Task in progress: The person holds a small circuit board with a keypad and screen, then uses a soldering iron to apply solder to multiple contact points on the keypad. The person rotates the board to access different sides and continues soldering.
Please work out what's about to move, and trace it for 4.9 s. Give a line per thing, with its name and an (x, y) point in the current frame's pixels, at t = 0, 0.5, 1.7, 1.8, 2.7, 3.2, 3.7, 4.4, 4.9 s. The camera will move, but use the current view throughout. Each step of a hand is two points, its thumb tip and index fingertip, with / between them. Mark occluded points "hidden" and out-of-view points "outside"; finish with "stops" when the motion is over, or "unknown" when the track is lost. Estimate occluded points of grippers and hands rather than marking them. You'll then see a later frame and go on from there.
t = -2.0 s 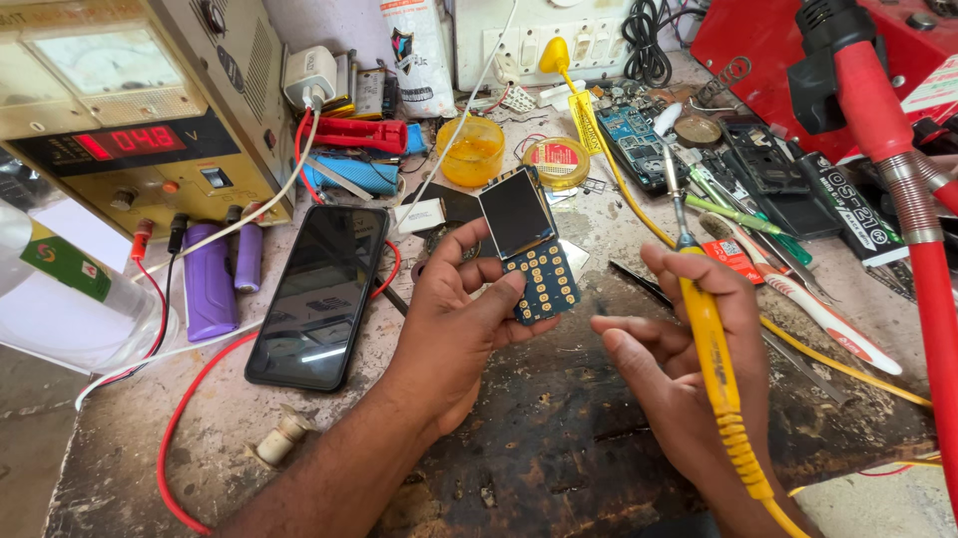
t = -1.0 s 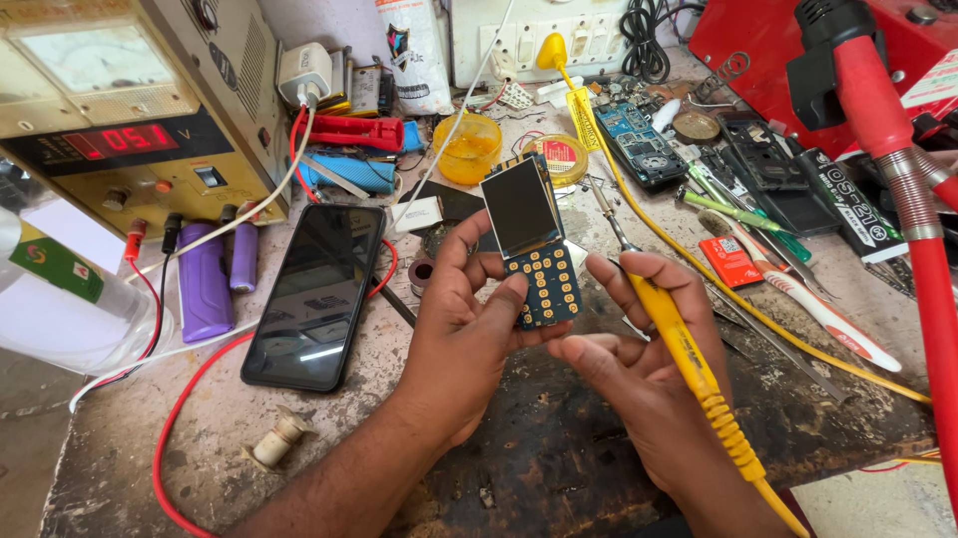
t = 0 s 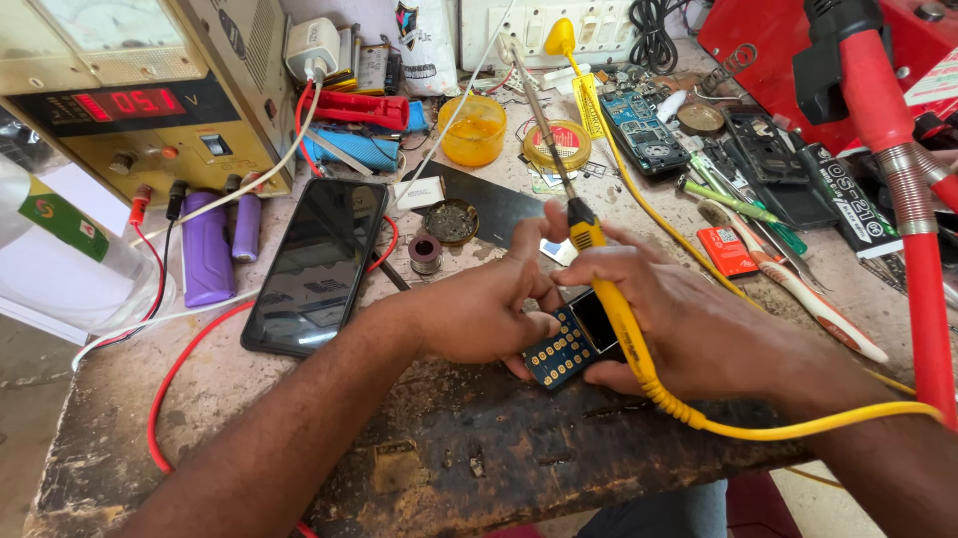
blue phone circuit board with keypad and screen: (579, 335) (585, 336) (596, 325) (596, 326) (549, 335) (554, 332) (565, 335) (567, 328) (569, 326)
yellow soldering iron: (596, 262) (593, 250) (608, 253) (607, 255) (492, 249) (508, 250) (543, 233) (544, 237) (540, 241)
left hand: (548, 327)/(542, 244) (557, 272)/(560, 240) (510, 313)/(495, 218) (507, 310)/(494, 215) (423, 239)/(407, 181) (456, 268)/(457, 242) (506, 330)/(500, 319) stops
right hand: (594, 374)/(578, 272) (580, 377)/(573, 265) (581, 363)/(581, 261) (582, 365)/(582, 262) (498, 308)/(468, 265) (511, 319)/(489, 263) (522, 307)/(517, 237) (526, 309)/(519, 241) (530, 320)/(516, 252)

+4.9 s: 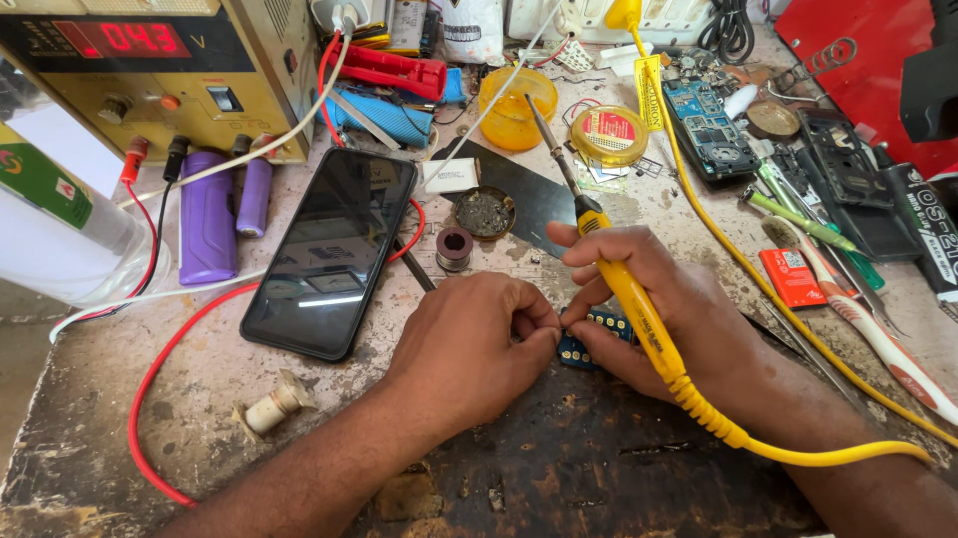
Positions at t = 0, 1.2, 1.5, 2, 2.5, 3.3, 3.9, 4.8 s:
blue phone circuit board with keypad and screen: (611, 339) (634, 344) stops
yellow soldering iron: (605, 250) (844, 218) (791, 143) (650, 115) (720, 107) (810, 289) (802, 292) (802, 300)
right hand: (579, 337)/(577, 261) (885, 205)/(820, 200) (801, 124)/(775, 143) (618, 110)/(631, 111) (739, 85)/(711, 93) (815, 249)/(784, 235) (794, 271)/(767, 253) (785, 281)/(759, 259)

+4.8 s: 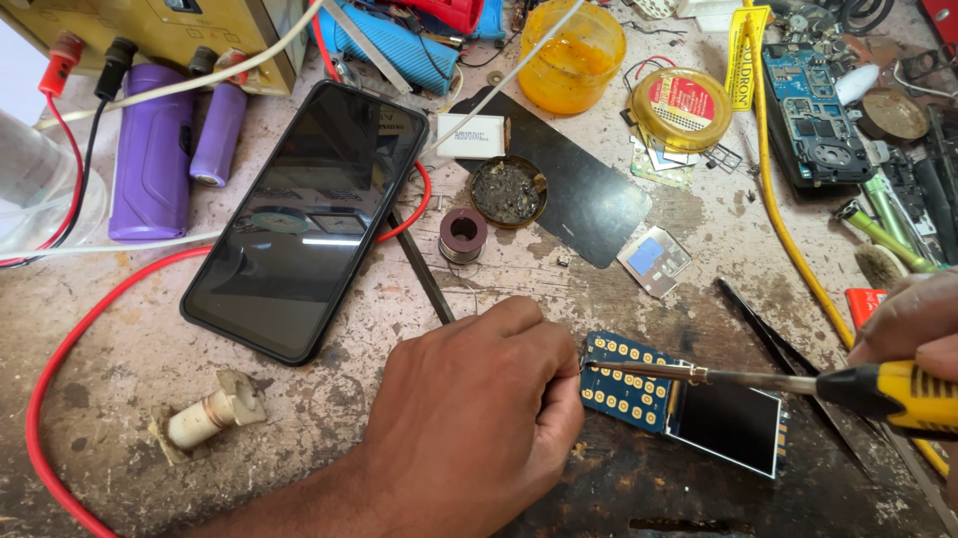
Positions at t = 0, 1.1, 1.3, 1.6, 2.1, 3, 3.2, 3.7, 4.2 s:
yellow soldering iron: (910, 393) (913, 385) (915, 385) (904, 383) (887, 384) (889, 404) (882, 416) (880, 406) (892, 401)
right hand: (893, 363)/(859, 322) (875, 371)/(839, 380) (877, 378)/(834, 377) (874, 387)/(827, 362) (874, 385)/(839, 345) (923, 426)/(844, 385) (936, 424)/(860, 386) (941, 422)/(874, 386) (935, 424)/(882, 391)

